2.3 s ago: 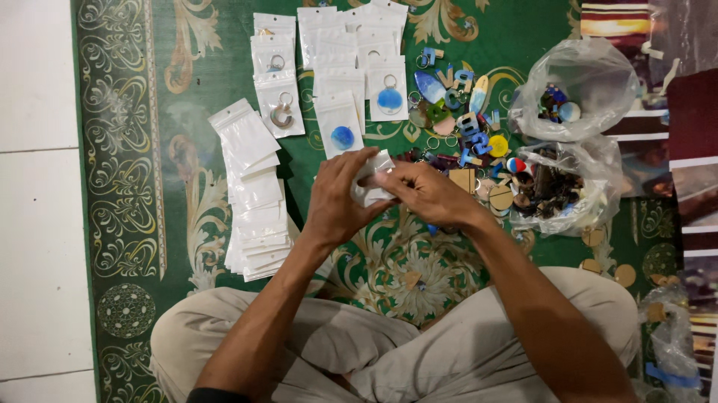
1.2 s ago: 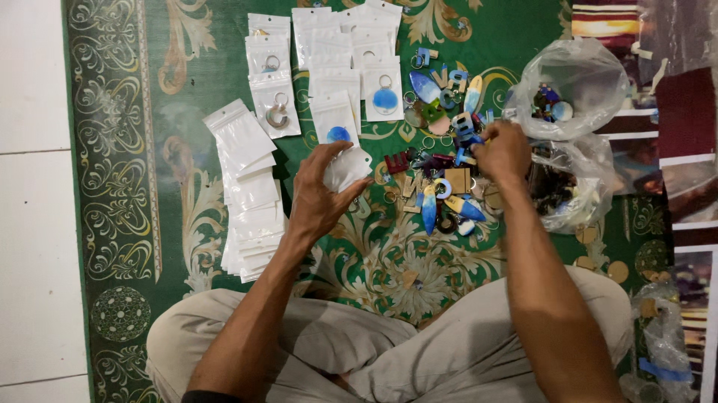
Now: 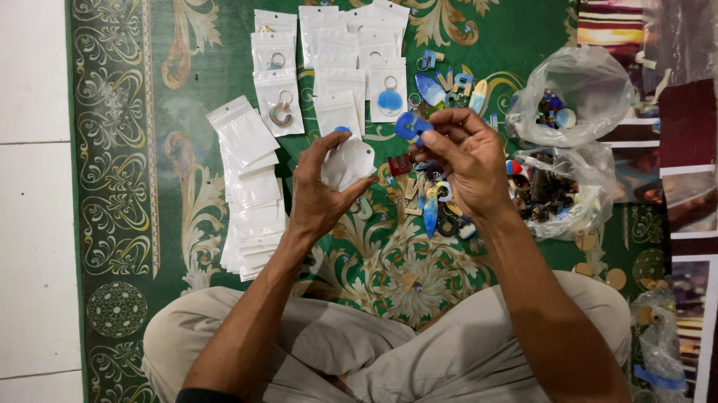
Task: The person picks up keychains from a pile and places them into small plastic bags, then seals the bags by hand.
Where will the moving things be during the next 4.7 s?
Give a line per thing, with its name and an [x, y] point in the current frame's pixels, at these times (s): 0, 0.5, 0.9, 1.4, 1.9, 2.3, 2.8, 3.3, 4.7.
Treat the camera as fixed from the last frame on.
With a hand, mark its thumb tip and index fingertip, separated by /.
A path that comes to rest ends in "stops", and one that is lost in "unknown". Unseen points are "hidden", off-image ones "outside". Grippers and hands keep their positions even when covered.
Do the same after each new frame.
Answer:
small white zip bag: [348, 163] [366, 182] [370, 184] [369, 193] [372, 167] [372, 154] [393, 172] [394, 174] [370, 177]
blue number 5 keychain: [411, 128] [374, 171] [371, 178] [367, 196] [359, 175] [362, 164] [392, 189] [398, 187] [373, 190]
left hand: [376, 181]/[346, 133] [385, 194]/[374, 146] [386, 198]/[379, 148] [391, 199]/[383, 155] [382, 193]/[339, 126] [364, 171]/[353, 149] [396, 217]/[392, 184] [410, 214]/[396, 192] [354, 157]/[363, 171]
right hand: [428, 136]/[437, 119] [381, 170]/[389, 153] [380, 172]/[389, 161] [378, 184]/[380, 178] [398, 164]/[398, 158] [416, 134]/[406, 146] [405, 141]/[405, 142] [397, 139]/[402, 135] [382, 157]/[393, 165]

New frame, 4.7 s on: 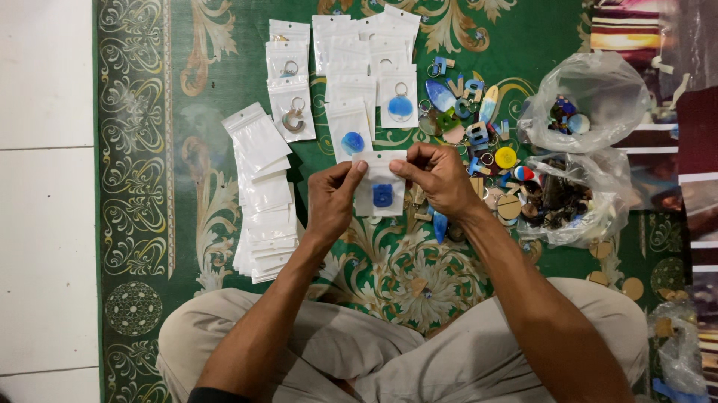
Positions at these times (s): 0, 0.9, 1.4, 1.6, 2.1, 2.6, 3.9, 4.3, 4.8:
small white zip bag: [379, 184] [378, 191] [365, 186] [365, 177] [330, 128] [313, 124] [308, 103] stops
blue number 5 keychain: [383, 196] [378, 203] [367, 197] [365, 189] [333, 139] [319, 131] [310, 112] stops
small white zip bag: [257, 137] [257, 137] [257, 137] [257, 137] [266, 148] [251, 148] [407, 168] [438, 171] [464, 156]
left hand: [364, 163]/[372, 177] [370, 162]/[374, 188] [332, 138]/[340, 174] [263, 120]/[259, 126] [277, 152]/[251, 140] [255, 151]/[233, 133] [387, 183]/[398, 152] [438, 193]/[423, 170] [444, 191]/[438, 176]
right hand: [391, 163]/[402, 171] [373, 176]/[386, 182] [359, 185]/[363, 182] [356, 177]/[360, 172] [325, 121]/[335, 115] [297, 132]/[310, 99] [430, 154]/[420, 154] [426, 164]/[434, 173] [427, 176]/[443, 186]

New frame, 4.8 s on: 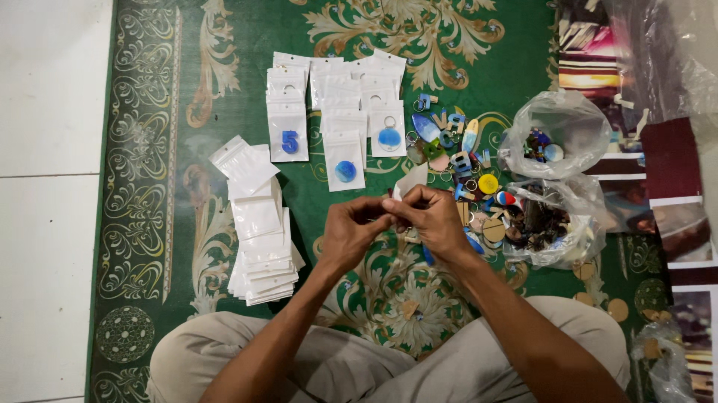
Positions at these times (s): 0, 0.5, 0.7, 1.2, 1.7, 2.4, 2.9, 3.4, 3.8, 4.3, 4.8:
small white zip bag: [409, 184] [403, 189] [398, 195] [396, 189] [396, 190] [398, 192] [386, 196] [380, 195] [380, 207] [377, 220] [375, 224]
left hand: [398, 216]/[393, 202] [384, 213]/[384, 212] [378, 216]/[377, 214] [375, 213]/[376, 203] [375, 210]/[378, 202] [374, 213]/[375, 210] [373, 221]/[369, 220] [367, 217]/[365, 196] [385, 238]/[383, 193] [389, 236]/[390, 203] [383, 232]/[390, 203]
right hand: [384, 202]/[399, 212] [379, 206]/[396, 214] [377, 212]/[390, 219] [380, 209]/[387, 207] [379, 208]/[386, 208] [378, 209]/[384, 212] [376, 214]/[385, 217] [377, 209]/[381, 207] [382, 208]/[387, 205] [375, 218]/[380, 213] [381, 222]/[379, 214]

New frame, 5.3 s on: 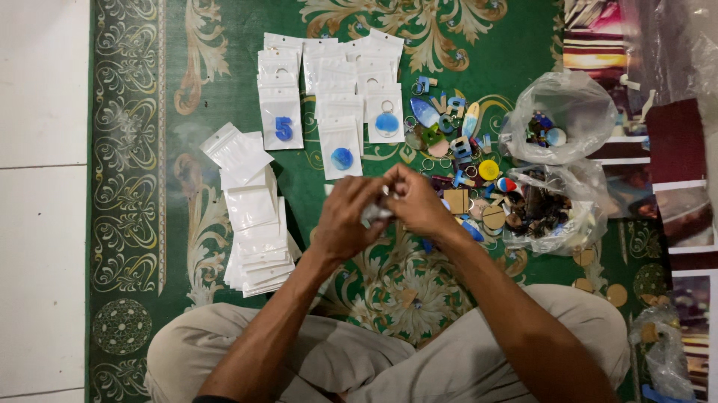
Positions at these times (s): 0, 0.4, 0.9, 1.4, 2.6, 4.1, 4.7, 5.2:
small white zip bag: [375, 209] [364, 198] [379, 211] [372, 179] [389, 189] [326, 193] [358, 197] [352, 202]
blue and tan letter keychain: hidden hidden hidden hidden hidden [372, 209] [385, 171] [383, 176]
left hand: [385, 212]/[389, 179] [367, 205]/[373, 171] [384, 215]/[389, 169] [361, 198]/[360, 156] [388, 213]/[393, 174] [342, 166]/[337, 158] [359, 191]/[371, 174] [350, 191]/[370, 175]
right hand: [376, 204]/[380, 187] [358, 212]/[368, 198] [367, 227]/[366, 224] [388, 180]/[358, 168] [373, 206]/[365, 219] [373, 213]/[367, 195] [385, 186]/[385, 146] [396, 165]/[389, 165]

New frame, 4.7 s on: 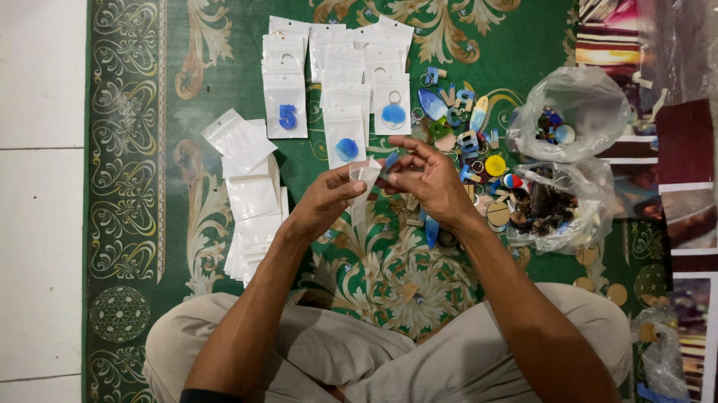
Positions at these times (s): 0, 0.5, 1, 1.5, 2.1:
small white zip bag: [361, 190] [356, 195] [354, 197] [359, 198] [362, 173]
left hand: [363, 184]/[376, 166] [354, 183]/[375, 168] [350, 184]/[378, 168] [359, 191]/[384, 167] [384, 195]/[364, 143]
right hand: [390, 180]/[391, 138] [402, 158]/[395, 158] [410, 158]/[408, 149] [402, 160]/[409, 145] [418, 143]/[429, 132]

